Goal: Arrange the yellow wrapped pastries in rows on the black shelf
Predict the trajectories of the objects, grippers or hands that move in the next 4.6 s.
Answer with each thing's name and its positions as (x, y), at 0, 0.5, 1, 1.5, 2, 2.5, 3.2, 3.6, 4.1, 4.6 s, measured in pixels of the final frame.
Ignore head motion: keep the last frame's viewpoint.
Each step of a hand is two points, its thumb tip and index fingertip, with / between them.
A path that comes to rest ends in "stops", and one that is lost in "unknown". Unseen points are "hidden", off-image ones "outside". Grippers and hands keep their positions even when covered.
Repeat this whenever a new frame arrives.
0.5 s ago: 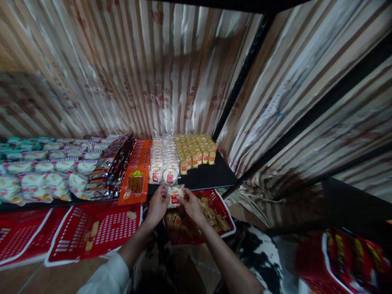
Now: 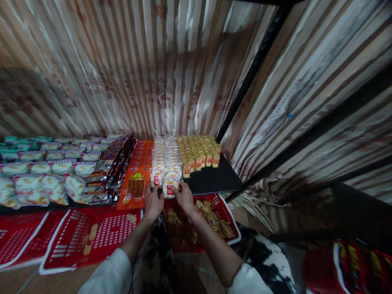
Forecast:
white round cracker packet: (171, 187) (175, 180) (175, 180) (176, 182) (176, 179) stops
left hand: (161, 194)/(160, 186) (162, 194)/(163, 188) (162, 191)/(163, 185) (161, 191)/(164, 188) (162, 185)/(160, 178) (163, 185)/(160, 178) (206, 211)/(210, 196) (191, 188)/(190, 183) (193, 183)/(192, 177) (195, 225)/(197, 222)
right hand: (175, 187)/(176, 185) (178, 182)/(180, 178) (179, 181)/(184, 174) (178, 184)/(181, 175) (175, 183)/(181, 173) (177, 183)/(183, 172) (190, 193)/(182, 191) (204, 190)/(197, 181) (196, 180)/(190, 173) (209, 216)/(205, 215)

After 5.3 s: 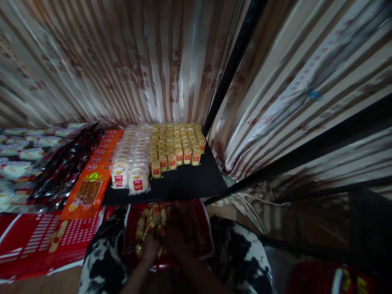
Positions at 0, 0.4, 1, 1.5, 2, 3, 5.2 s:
yellow wrapped pastry: (161, 232) (172, 233) (186, 198) (186, 182) (182, 167) (181, 169) (180, 165)
left hand: (156, 239)/(160, 231) (169, 238)/(173, 227) (184, 202)/(182, 195) (182, 190)/(182, 184) (181, 182)/(180, 171) (181, 175)/(181, 168) (171, 220)/(174, 218)
right hand: (164, 235)/(164, 228) (179, 238)/(171, 218) (187, 208)/(187, 198) (190, 187)/(188, 179) (187, 171)/(187, 163) (187, 171)/(182, 167) (182, 222)/(177, 214)

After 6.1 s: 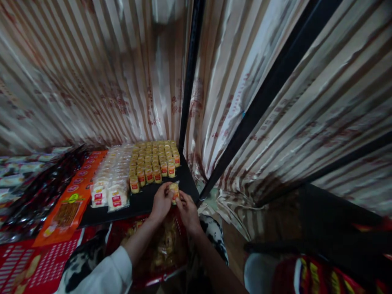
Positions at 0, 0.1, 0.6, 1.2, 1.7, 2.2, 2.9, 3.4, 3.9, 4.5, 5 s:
yellow wrapped pastry: (175, 192) (178, 187) (183, 168) (179, 163) stops
yellow wrapped pastry: hidden hidden hidden hidden hidden hidden hidden hidden hidden (151, 223) (164, 172)
left hand: (172, 191)/(173, 186) (175, 185)/(176, 178) (180, 175)/(181, 171) (181, 173)/(181, 168) (181, 172)/(180, 168) unknown
right hand: (178, 200)/(177, 192) (181, 192)/(181, 185) (184, 172)/(184, 167) (181, 170)/(181, 162) (180, 170)/(180, 163) (182, 172)/(183, 164) (150, 238)/(145, 233) (139, 238)/(132, 236) unknown

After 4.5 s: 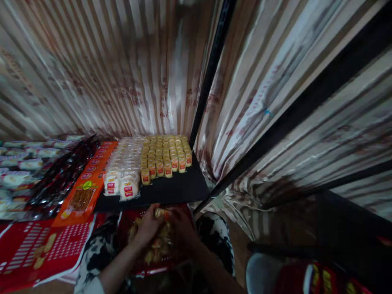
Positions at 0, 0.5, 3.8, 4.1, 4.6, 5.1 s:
yellow wrapped pastry: (161, 214) (177, 166) (190, 142) stops
left hand: (161, 216)/(161, 205) (175, 164)/(173, 156) (141, 235)/(145, 232) (156, 225)/(154, 223) (152, 229)/(156, 227) unknown
right hand: (169, 212)/(167, 211) (196, 170)/(195, 166) unknown

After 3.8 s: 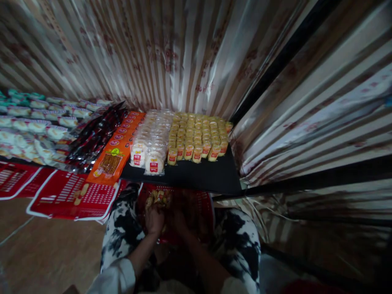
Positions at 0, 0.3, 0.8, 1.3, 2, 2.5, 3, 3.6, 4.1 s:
yellow wrapped pastry: hidden hidden hidden (178, 203) (202, 178) (231, 128) (234, 129) stops
left hand: (159, 209)/(162, 207) (173, 203)/(171, 200) (169, 205)/(172, 204) unknown

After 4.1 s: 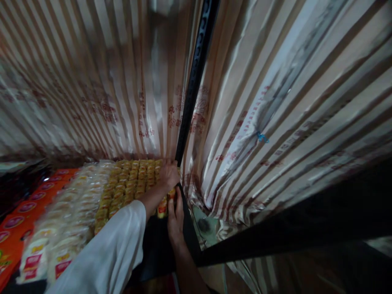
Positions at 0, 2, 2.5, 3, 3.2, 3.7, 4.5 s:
yellow wrapped pastry: hidden hidden outside outside (137, 267) (171, 175) (176, 175)
left hand: (175, 170)/(177, 165) (144, 281)/(147, 279) outside unknown
right hand: (172, 200)/(178, 188) (151, 291)/(146, 283) outside/(141, 289) outside (160, 274)/(160, 258) (168, 207)/(175, 193) (167, 209)/(171, 196)

